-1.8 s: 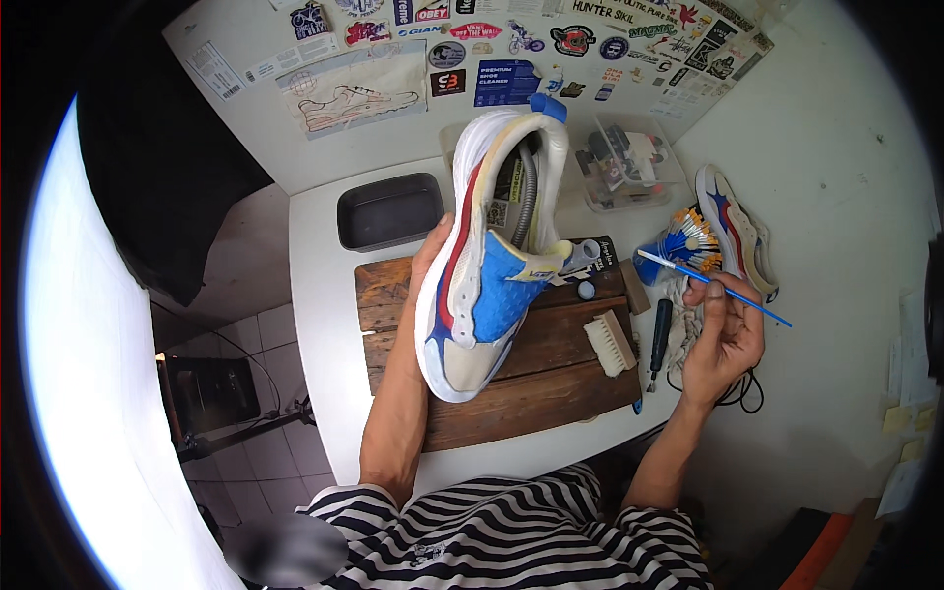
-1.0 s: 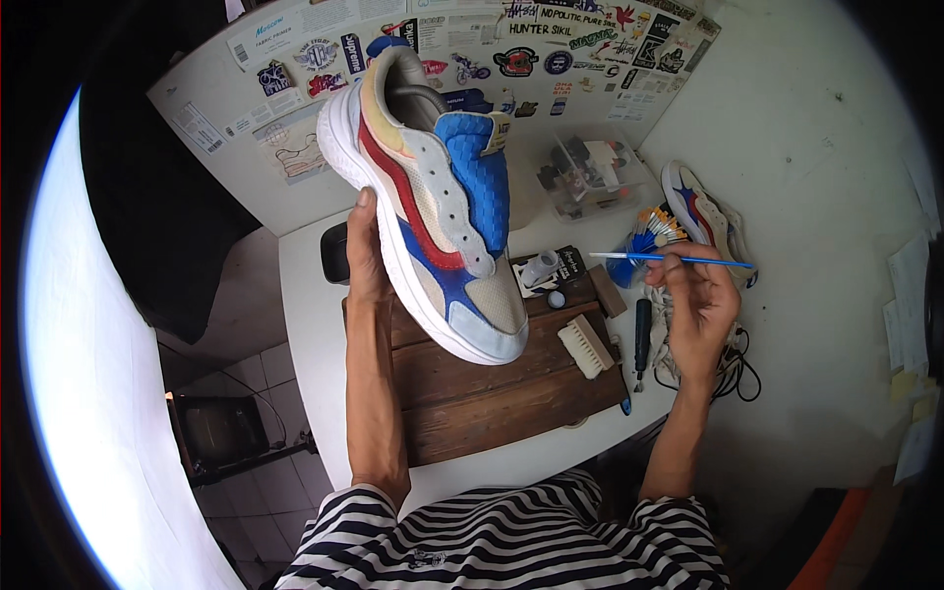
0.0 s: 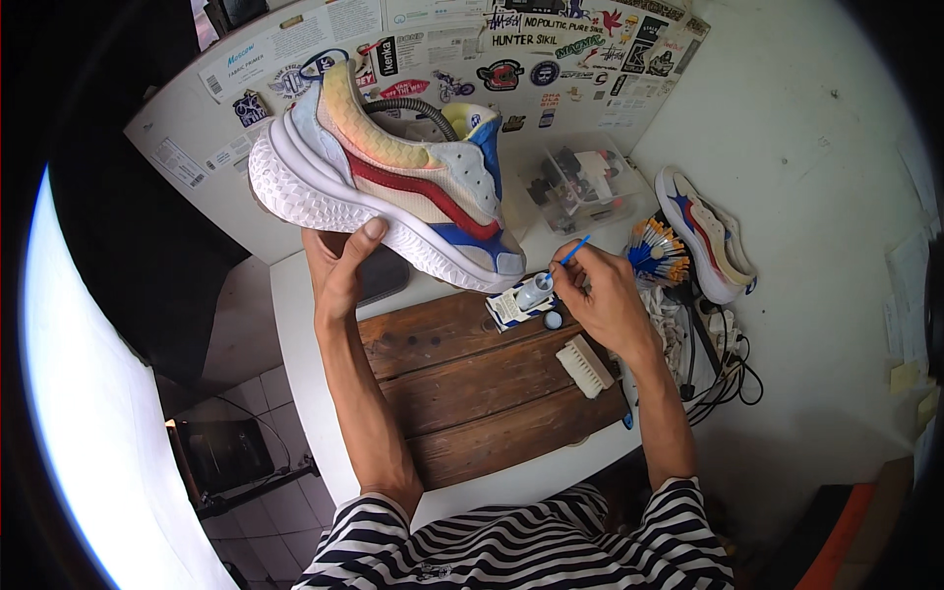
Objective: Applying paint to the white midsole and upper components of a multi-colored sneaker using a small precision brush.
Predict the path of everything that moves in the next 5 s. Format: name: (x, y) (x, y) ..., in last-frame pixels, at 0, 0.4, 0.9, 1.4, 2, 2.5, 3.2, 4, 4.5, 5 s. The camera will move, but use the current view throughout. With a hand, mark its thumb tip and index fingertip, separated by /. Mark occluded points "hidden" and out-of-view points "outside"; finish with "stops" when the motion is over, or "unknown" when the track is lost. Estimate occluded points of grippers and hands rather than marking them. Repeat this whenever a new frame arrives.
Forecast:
multi-colored sneaker with white sole: (391, 183) (383, 182) (415, 199) (484, 225) (484, 225) (485, 225) (484, 222) (478, 221) (483, 222) (472, 241)
thin blue paintbrush: (568, 258) (609, 262) (696, 284) (693, 338) (693, 330) (688, 325) (686, 325) (685, 333) (681, 331) (676, 363)
left hand: (372, 225)/(341, 175) (371, 225)/(333, 172) (403, 236)/(360, 163) (480, 295)/(433, 171) (489, 297)/(440, 174) (488, 294)/(440, 172) (487, 294)/(437, 177) (487, 293)/(432, 171) (492, 292)/(426, 161) (472, 280)/(401, 184)
right hand: (556, 270)/(562, 266) (599, 261)/(602, 260) (707, 289)/(700, 280) (693, 359)/(728, 338) (698, 348)/(726, 336) (701, 341)/(719, 329) (701, 339)/(711, 330) (701, 342)/(711, 336) (698, 342)/(708, 336) (673, 380)/(701, 363)

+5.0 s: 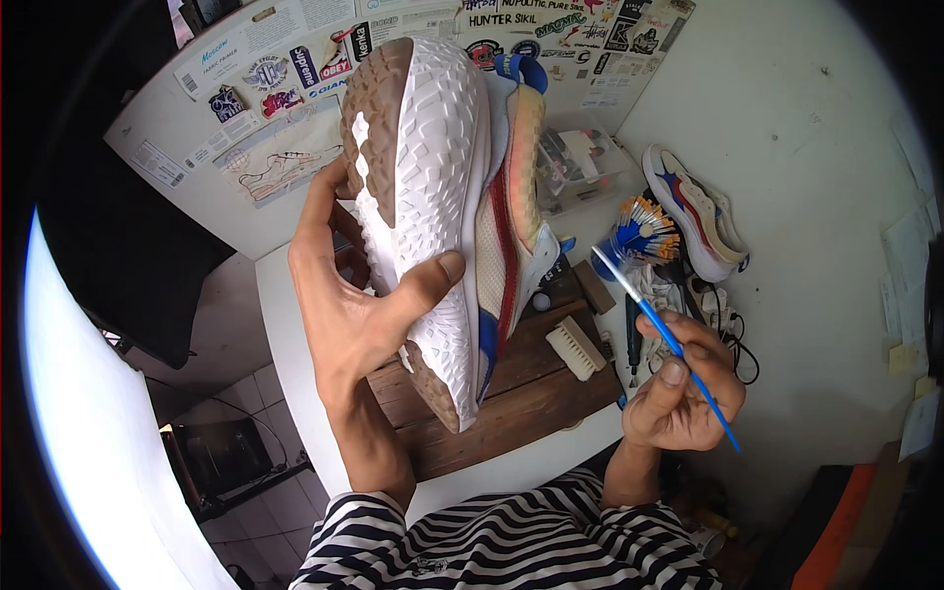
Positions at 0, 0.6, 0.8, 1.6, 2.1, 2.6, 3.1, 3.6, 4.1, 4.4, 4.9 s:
multi-colored sneaker with white sole: (450, 221) (454, 240) (452, 239) (454, 239) (454, 241) (453, 241) (451, 241) (451, 239) (450, 237) (402, 235) (372, 234)
thin blue paintbrush: (670, 342) (620, 346) (621, 353) (615, 358) (616, 354) (617, 351) (617, 353) (613, 369) (603, 364) (658, 296) (575, 235)
left hand: (450, 261)/(376, 167) (443, 266)/(378, 171) (443, 265)/(379, 172) (445, 263)/(373, 170) (446, 266)/(372, 169) (443, 264)/(374, 168) (438, 263)/(374, 171) (442, 262)/(368, 168) (439, 260)/(366, 170) (377, 227)/(323, 172) (337, 225)/(302, 180)
right hand: (667, 360)/(696, 342) (605, 353)/(634, 343) (605, 355)/(633, 346) (600, 360)/(628, 351) (599, 358)/(627, 349) (603, 356)/(630, 349) (602, 360)/(629, 351) (602, 365)/(627, 357) (593, 365)/(615, 361) (653, 303)/(665, 289) (558, 242)/(566, 241)

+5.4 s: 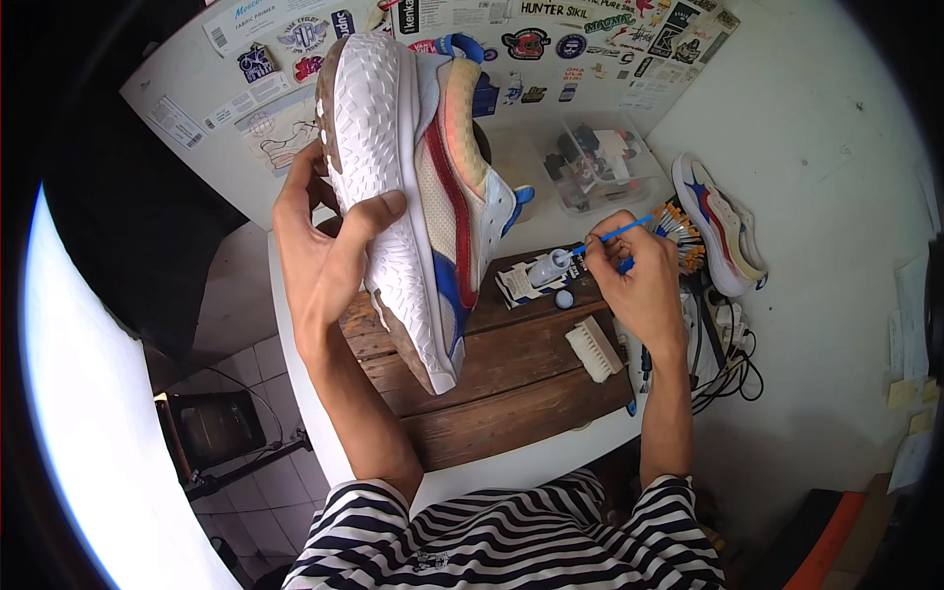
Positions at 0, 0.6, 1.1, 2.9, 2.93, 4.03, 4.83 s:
multi-colored sneaker with white sole: (416, 206) (421, 205) (437, 209) (479, 221) stops
thin blue paintbrush: (608, 237) (631, 240) (661, 279) (672, 325) (672, 325) (670, 340) (672, 344)
left hand: (391, 201)/(346, 145) (397, 199)/(354, 145) (404, 199)/(371, 148) (449, 226)/(423, 142) (449, 227)/(423, 141) (443, 227)/(417, 142) (442, 213)/(421, 146)
right hand: (591, 242)/(599, 243) (615, 243)/(620, 240) (643, 276)/(649, 267) (664, 330)/(689, 317) (665, 329)/(689, 315) (662, 345)/(686, 330) (654, 339)/(685, 330)

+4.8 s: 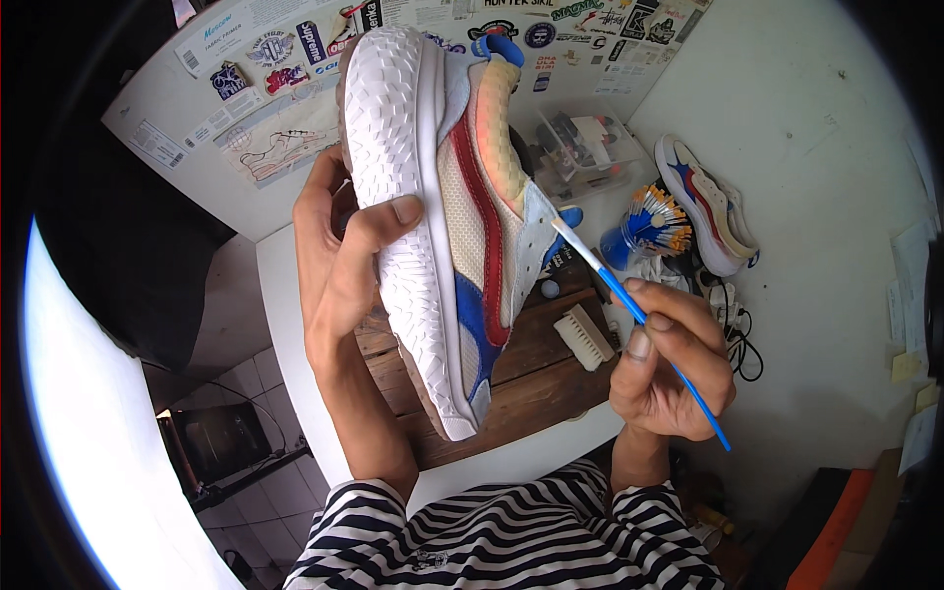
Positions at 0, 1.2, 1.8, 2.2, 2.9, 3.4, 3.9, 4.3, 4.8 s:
multi-colored sneaker with white sole: (443, 220) (443, 218) (439, 217) (408, 204) (412, 204) (417, 204) (427, 208) (437, 215) (438, 218)
thin blue paintbrush: (647, 326) (624, 323) (636, 317) (643, 253) (590, 226) (609, 229) (633, 269) (652, 316) (649, 304)
left hand: (404, 212)/(387, 149) (408, 213)/(381, 144) (403, 207)/(376, 144) (394, 189)/(342, 156) (401, 192)/(342, 159) (408, 193)/(345, 160) (403, 191)/(361, 160) (391, 194)/(374, 147) (397, 200)/(376, 142)
right hand: (629, 322)/(659, 311) (616, 322)/(643, 308) (619, 313)/(653, 305) (625, 250)/(635, 247) (570, 236)/(578, 230) (589, 235)/(595, 228) (610, 264)/(619, 257) (644, 311)/(667, 295) (637, 301)/(662, 287)

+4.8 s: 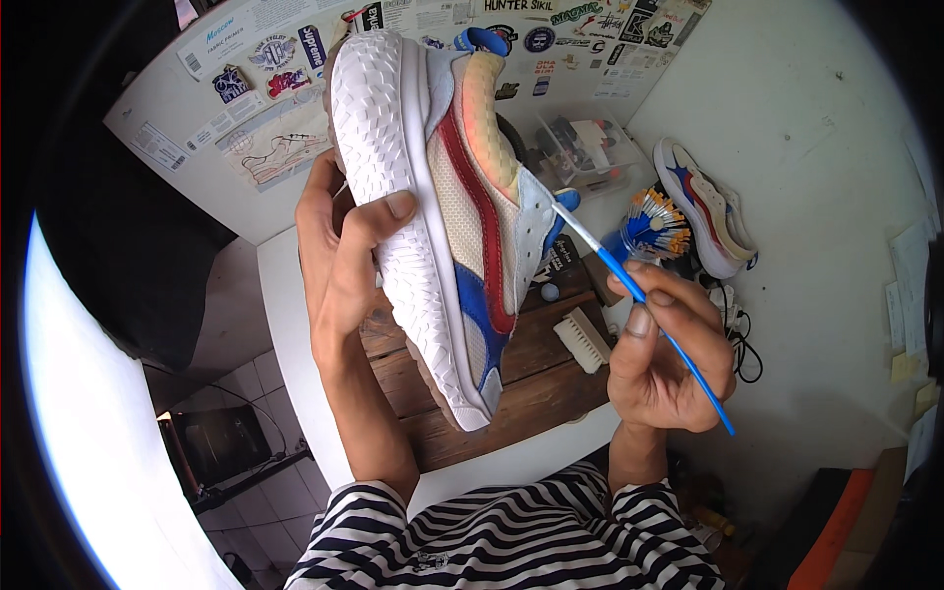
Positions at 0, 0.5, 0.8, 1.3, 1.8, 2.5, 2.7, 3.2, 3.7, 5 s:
multi-colored sneaker with white sole: (440, 221) (442, 222) (440, 222) (440, 222) (435, 222) (437, 223) (444, 223) (445, 227) (447, 225) (424, 251)
thin blue paintbrush: (649, 307) (637, 306) (642, 311) (638, 323) (644, 322) (646, 321) (642, 331) (642, 312) (636, 321) (593, 223)
right hand: (637, 304)/(661, 289) (624, 299)/(652, 284) (619, 300)/(652, 293) (616, 313)/(648, 304) (621, 317)/(656, 311) (623, 317)/(658, 311) (620, 322)/(653, 314) (621, 305)/(653, 299) (624, 317)/(650, 304) (578, 225)/(587, 227)

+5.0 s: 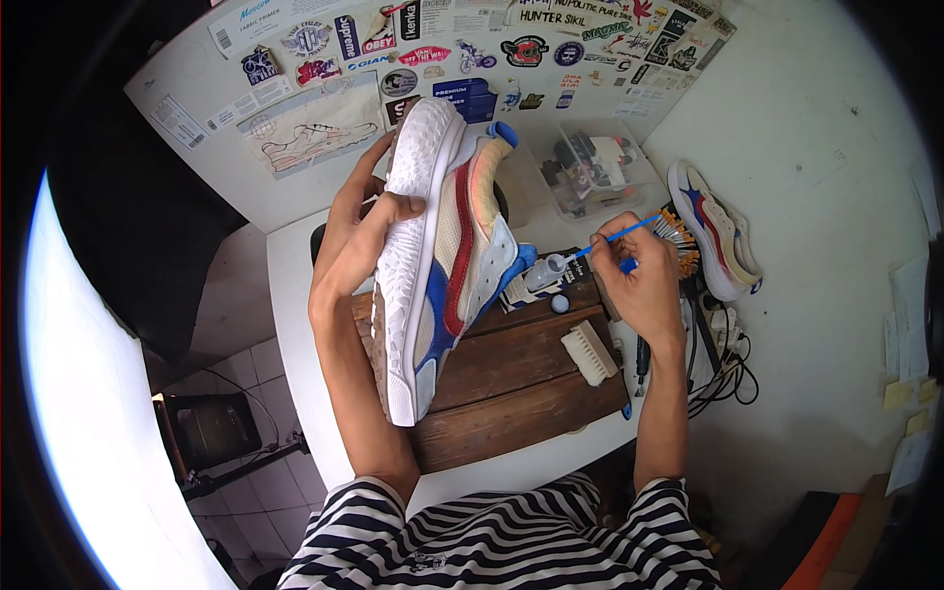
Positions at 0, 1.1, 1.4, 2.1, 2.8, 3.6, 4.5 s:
multi-colored sneaker with white sole: (443, 254) (462, 266) (487, 284) stops
thin blue paintbrush: (609, 239) (676, 272) (671, 310) (666, 311) (666, 311) (662, 319) (668, 320)
left hand: (410, 206)/(391, 137) (433, 212)/(425, 143) (478, 244)/(473, 148) (492, 250)/(482, 157) stops
right hand: (595, 240)/(603, 243) (678, 272)/(681, 260) (662, 307)/(670, 295) (650, 309)/(660, 300) (654, 307)/(662, 298) (643, 315)/(654, 308) (644, 323)/(655, 314)

